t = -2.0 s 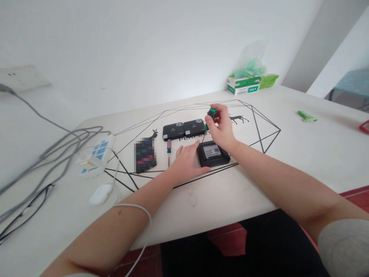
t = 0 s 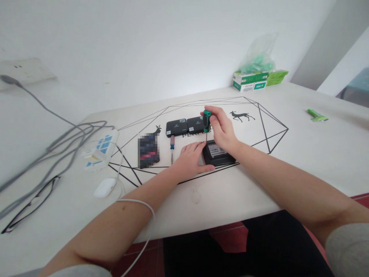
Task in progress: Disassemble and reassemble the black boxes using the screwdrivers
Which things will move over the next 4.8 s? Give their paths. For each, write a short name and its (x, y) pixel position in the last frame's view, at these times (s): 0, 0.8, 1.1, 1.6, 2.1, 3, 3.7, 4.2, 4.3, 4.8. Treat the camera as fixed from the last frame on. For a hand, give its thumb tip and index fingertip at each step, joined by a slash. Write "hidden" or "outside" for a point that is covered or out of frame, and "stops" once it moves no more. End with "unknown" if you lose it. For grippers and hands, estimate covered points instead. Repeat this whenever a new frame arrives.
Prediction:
left hand: (216, 167)/(207, 143) (215, 167)/(207, 143) (215, 167)/(207, 143) (215, 167)/(207, 143) (216, 168)/(199, 142) stops
right hand: (212, 117)/(204, 109) (209, 119)/(206, 112) (202, 123)/(207, 112) (208, 120)/(205, 112) (214, 116)/(206, 111) (205, 119)/(209, 113) (203, 123)/(205, 113) stops

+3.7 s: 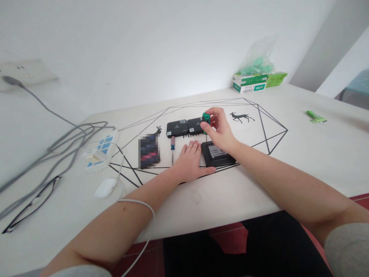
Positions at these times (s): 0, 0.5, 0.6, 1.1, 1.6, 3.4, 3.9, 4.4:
green and black screwdriver: (206, 122) (208, 123) (207, 122) (211, 123) (232, 120) (248, 129) stops
black box with labels: (217, 154) (218, 154) (218, 154) (217, 154) (218, 153) (196, 143) (201, 149) (217, 145)
right hand: (203, 124)/(205, 114) (202, 123)/(207, 113) (203, 123)/(205, 113) (203, 122)/(209, 111) (228, 123)/(228, 119) (187, 158)/(184, 133) (192, 165)/(186, 144) (217, 158)/(203, 139)

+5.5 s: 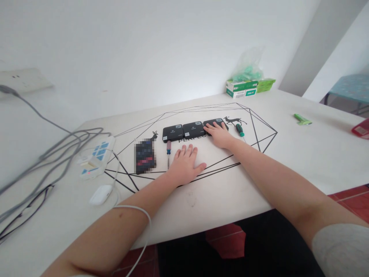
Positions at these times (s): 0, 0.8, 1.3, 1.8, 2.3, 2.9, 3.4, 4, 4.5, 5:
black box with labels: (173, 133) (173, 133) (173, 133) (173, 133) (173, 133) (171, 133) (168, 132) (200, 141) (206, 151) (208, 154)
left hand: (204, 163)/(196, 149) (190, 151)/(179, 144) (187, 149)/(175, 140) (189, 151)/(180, 142) (189, 151)/(181, 143) (189, 152)/(177, 138) (189, 152)/(176, 136) (204, 159)/(188, 134) (208, 170)/(201, 142) (209, 168)/(199, 145)
right hand: (214, 135)/(202, 127) (206, 132)/(199, 128) (208, 133)/(199, 127) (205, 131)/(203, 124) (205, 129)/(205, 124) (179, 139)/(173, 128) (171, 138)/(163, 121) (200, 151)/(198, 120) (202, 136)/(208, 136) (206, 141)/(206, 142)

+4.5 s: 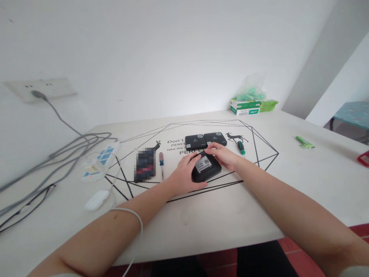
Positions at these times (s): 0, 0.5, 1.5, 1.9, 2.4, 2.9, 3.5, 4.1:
green and black screwdriver: (242, 149) (242, 149) (242, 149) (238, 152) (219, 138) (211, 143) (209, 148) (209, 147)
black box with labels: (206, 167) (209, 170) (210, 165) (211, 163) (217, 172) (219, 174) stops
left hand: (207, 187)/(202, 157) (208, 185)/(200, 159) (209, 179)/(203, 155) (207, 179)/(199, 155) (214, 190)/(207, 162) (216, 194)/(209, 164) (210, 177)/(208, 164) (210, 177)/(208, 164)
right hand: (203, 151)/(210, 151) (208, 156)/(208, 157) (215, 148)/(217, 145) (233, 148)/(237, 140) (216, 134)/(220, 122) (206, 143)/(207, 132) (212, 144)/(203, 138) (206, 146)/(204, 138)

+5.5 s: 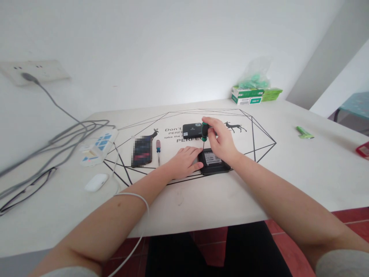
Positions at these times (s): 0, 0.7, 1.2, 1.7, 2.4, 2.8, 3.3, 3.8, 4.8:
right hand: (212, 129)/(200, 122) (201, 134)/(206, 123) (203, 132)/(202, 121) (206, 130)/(206, 119) (208, 132)/(201, 120) (208, 130)/(204, 119) (204, 133)/(204, 120) (202, 135)/(200, 118) (206, 134)/(200, 119)

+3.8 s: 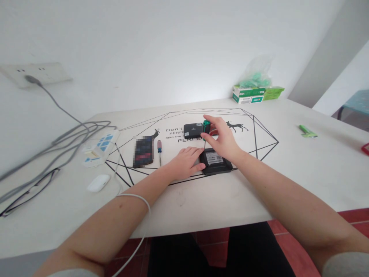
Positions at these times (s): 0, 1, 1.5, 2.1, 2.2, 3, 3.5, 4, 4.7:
right hand: (203, 134)/(202, 118) (208, 133)/(201, 118) (211, 129)/(204, 117) (201, 135)/(204, 123) (202, 134)/(205, 122) (213, 128)/(206, 121) (208, 132)/(208, 117) (214, 131)/(204, 121) (209, 133)/(207, 118)

